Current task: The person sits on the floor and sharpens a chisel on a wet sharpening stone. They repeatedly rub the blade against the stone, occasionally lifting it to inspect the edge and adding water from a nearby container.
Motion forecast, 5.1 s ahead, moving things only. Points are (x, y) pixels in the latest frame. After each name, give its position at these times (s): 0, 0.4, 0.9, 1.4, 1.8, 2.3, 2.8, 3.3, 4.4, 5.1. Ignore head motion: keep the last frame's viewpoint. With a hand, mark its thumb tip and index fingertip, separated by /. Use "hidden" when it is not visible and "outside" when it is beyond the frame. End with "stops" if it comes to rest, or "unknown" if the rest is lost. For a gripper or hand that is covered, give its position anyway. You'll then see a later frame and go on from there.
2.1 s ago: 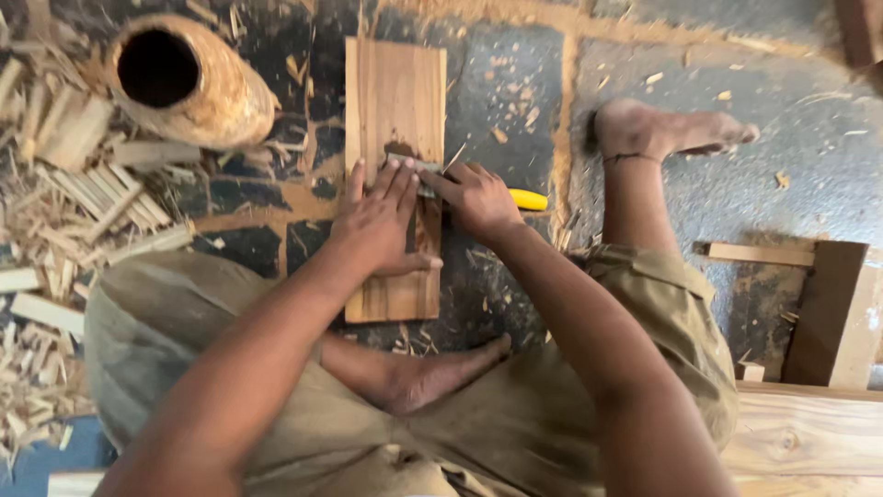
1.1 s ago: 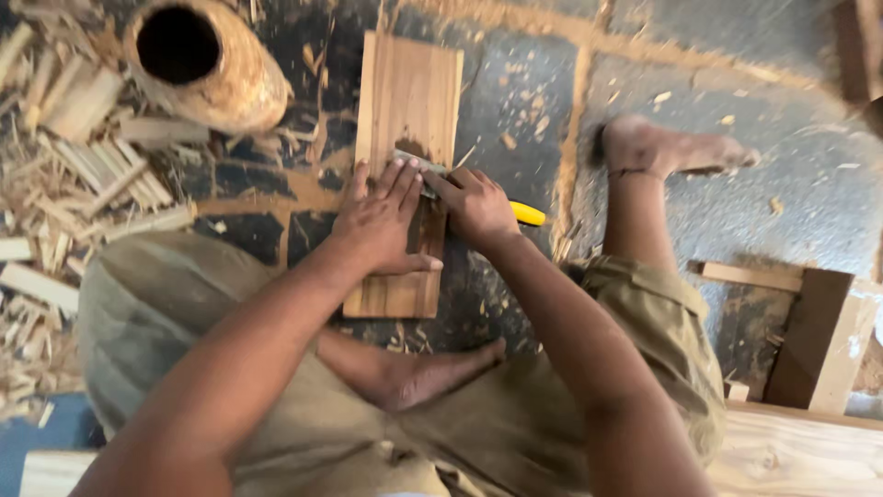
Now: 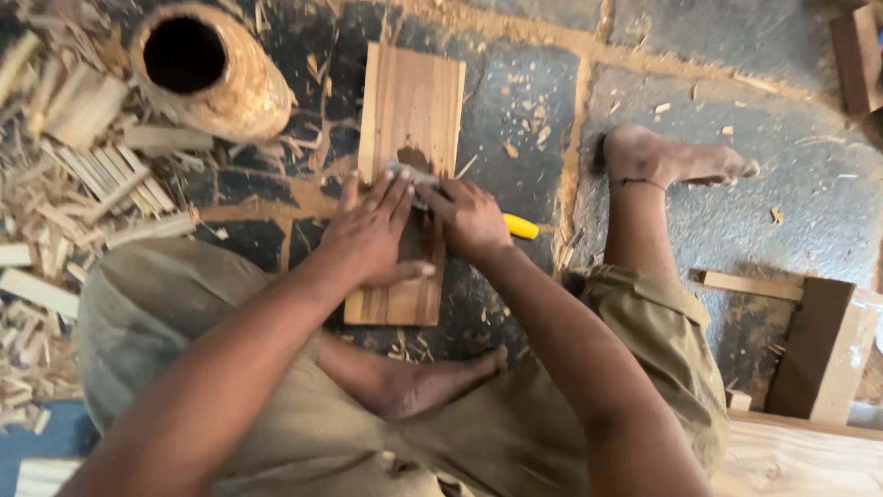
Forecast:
wide chisel with yellow and black handle: (462, 203) (459, 204) (459, 192) (469, 184) (469, 210) (469, 212) (468, 212) (461, 222) (471, 201) (472, 221)
left hand: (428, 271)/(405, 185) (435, 269)/(402, 187) (431, 266)/(403, 181) (433, 267)/(407, 172) (429, 289)/(415, 197) (431, 283)/(417, 195) (434, 288)/(414, 197) (424, 305)/(404, 211) (438, 276)/(418, 182) (435, 304)/(419, 209)
right hand: (438, 217)/(420, 189) (438, 220)/(417, 188) (438, 204)/(413, 178) (447, 195)/(424, 172) (447, 226)/(430, 205) (453, 221)/(431, 203) (446, 227)/(429, 203) (443, 238)/(421, 214) (448, 211)/(432, 183) (453, 231)/(432, 209)

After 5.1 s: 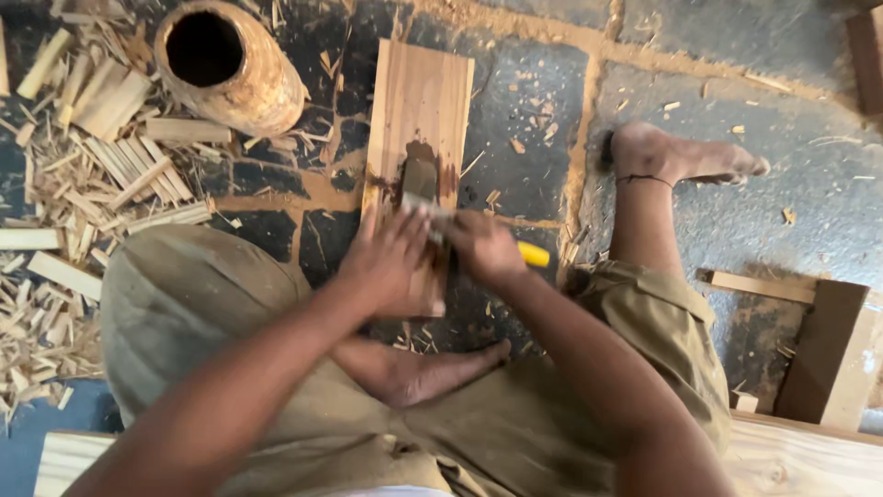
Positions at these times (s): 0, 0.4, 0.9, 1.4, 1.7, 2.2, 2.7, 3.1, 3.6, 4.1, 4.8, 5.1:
wide chisel with yellow and black handle: (475, 232) (477, 216) (469, 217) (467, 222) (459, 265) (467, 258) (468, 258) (469, 248) (474, 262) (473, 248) (471, 245) (474, 237)
left hand: (440, 311)/(424, 221) (443, 287)/(425, 197) (438, 289)/(419, 198) (435, 292)/(417, 202) (432, 337)/(412, 243) (436, 340)/(414, 247) (436, 336)/(415, 247) (439, 321)/(424, 228) (454, 334)/(424, 254) (449, 315)/(421, 235) (448, 322)/(422, 241) (449, 314)/(419, 229)
right hand: (458, 242)/(437, 221) (453, 223)/(438, 198) (446, 227)/(431, 199) (438, 233)/(427, 203) (443, 267)/(420, 249) (453, 266)/(426, 247) (453, 262)/(426, 244) (452, 262)/(429, 238) (458, 279)/(435, 259) (458, 258)/(432, 238) (456, 261)/(434, 242) (456, 250)/(433, 232)

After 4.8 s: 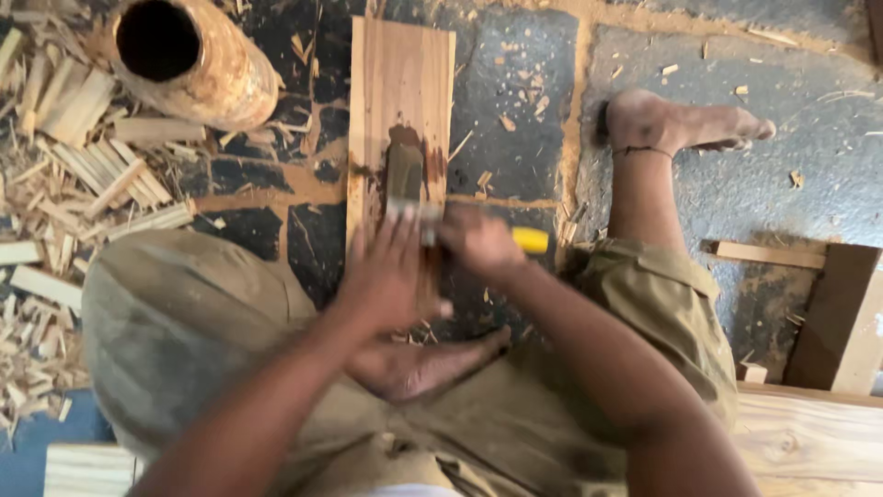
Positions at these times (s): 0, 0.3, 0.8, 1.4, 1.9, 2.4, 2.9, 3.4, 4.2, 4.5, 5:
wide chisel with yellow and black handle: (466, 226) (468, 218) (461, 207) (458, 244) (468, 252) (472, 251) (473, 251) (478, 239) (457, 286) (456, 286) (470, 286)
left hand: (444, 306)/(415, 224) (444, 298)/(411, 211) (433, 296)/(406, 201) (430, 326)/(400, 232) (438, 340)/(411, 247) (446, 332)/(419, 238) (445, 332)/(418, 240) (424, 224)/(397, 179) (427, 214)/(430, 252) (449, 228)/(449, 236) (433, 213)/(442, 243)
right hand: (452, 243)/(427, 224) (450, 232)/(426, 214) (442, 223)/(418, 204) (444, 251)/(412, 229) (454, 265)/(423, 242) (464, 264)/(433, 238) (463, 263)/(432, 238) (471, 223)/(458, 200) (468, 292)/(442, 277) (466, 290)/(444, 282) (476, 283)/(451, 273)

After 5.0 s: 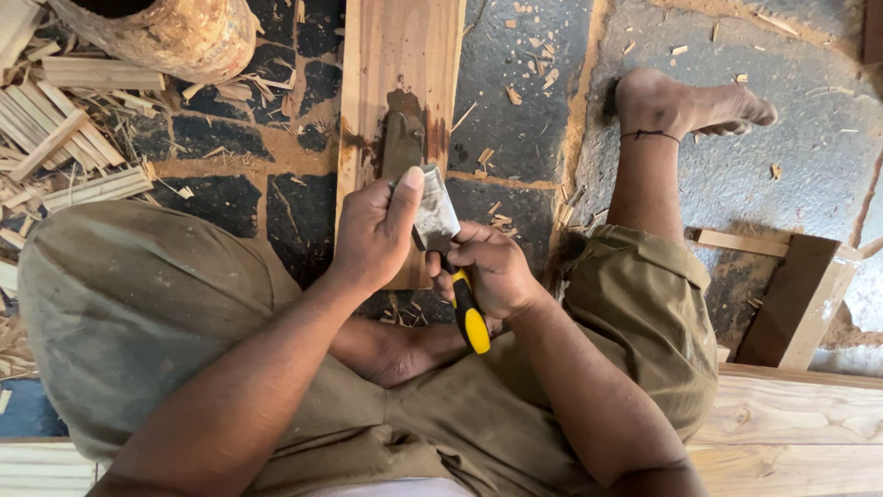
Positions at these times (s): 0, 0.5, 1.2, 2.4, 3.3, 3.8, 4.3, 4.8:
wide chisel with yellow and black handle: (453, 260) (453, 253) (456, 243) (469, 231) (477, 231) (473, 235) (474, 236) (464, 249)
left hand: (417, 177)/(423, 211) (436, 208)/(445, 167) (414, 180)/(425, 180) (412, 177)/(416, 154) (401, 171)/(406, 167) (434, 200)/(406, 135) (431, 200)/(412, 152) (433, 187)/(426, 165)
right hand: (457, 255)/(430, 243) (462, 256)/(439, 247) (461, 250)/(443, 249) (458, 231)/(450, 197) (462, 227)/(456, 192) (456, 239)/(457, 194) (451, 236)/(456, 196) (462, 251)/(448, 242)

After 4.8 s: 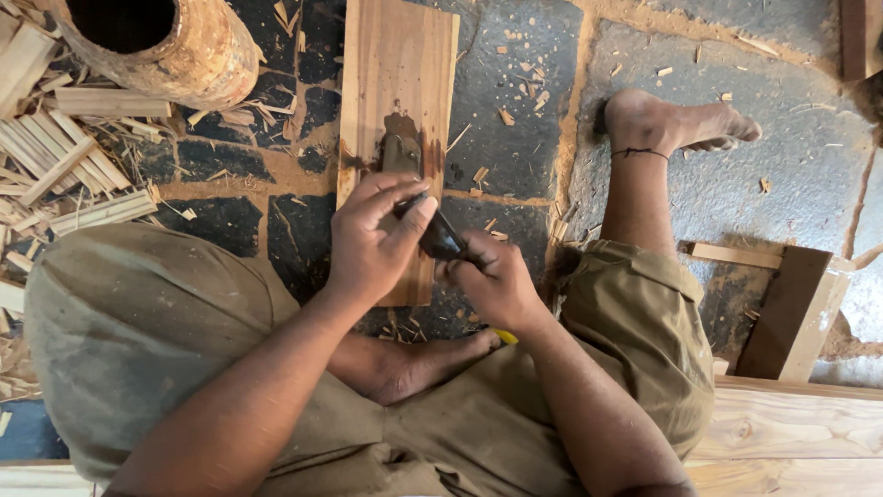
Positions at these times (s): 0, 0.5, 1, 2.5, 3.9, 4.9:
wide chisel with yellow and black handle: (462, 265) (476, 261) (470, 244) (458, 191) (446, 220) (460, 224)
left hand: (431, 206)/(424, 185) (410, 198)/(417, 198) (389, 197)/(386, 178) (437, 259)/(398, 169) (430, 307)/(386, 217) (438, 303)/(402, 207)
right hand: (460, 267)/(446, 258) (469, 265)/(453, 258) (455, 247)/(437, 212) (437, 207)/(417, 173) (438, 235)/(404, 217) (450, 235)/(419, 209)

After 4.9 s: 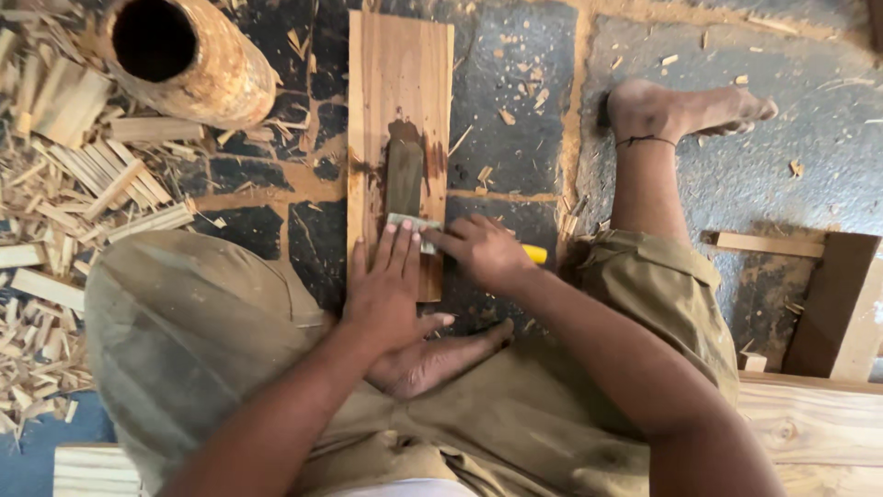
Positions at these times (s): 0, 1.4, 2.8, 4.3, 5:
wide chisel with yellow and black handle: (466, 243) (447, 213) (472, 190) (483, 189) (489, 247)
left hand: (447, 319)/(411, 231) (429, 298)/(392, 210) (449, 267)/(420, 178) (461, 266)/(426, 177) (470, 322)/(432, 236)
right hand: (459, 254)/(427, 232) (434, 233)/(407, 210) (457, 200)/(433, 175) (466, 200)/(442, 178) (480, 256)/(445, 232)

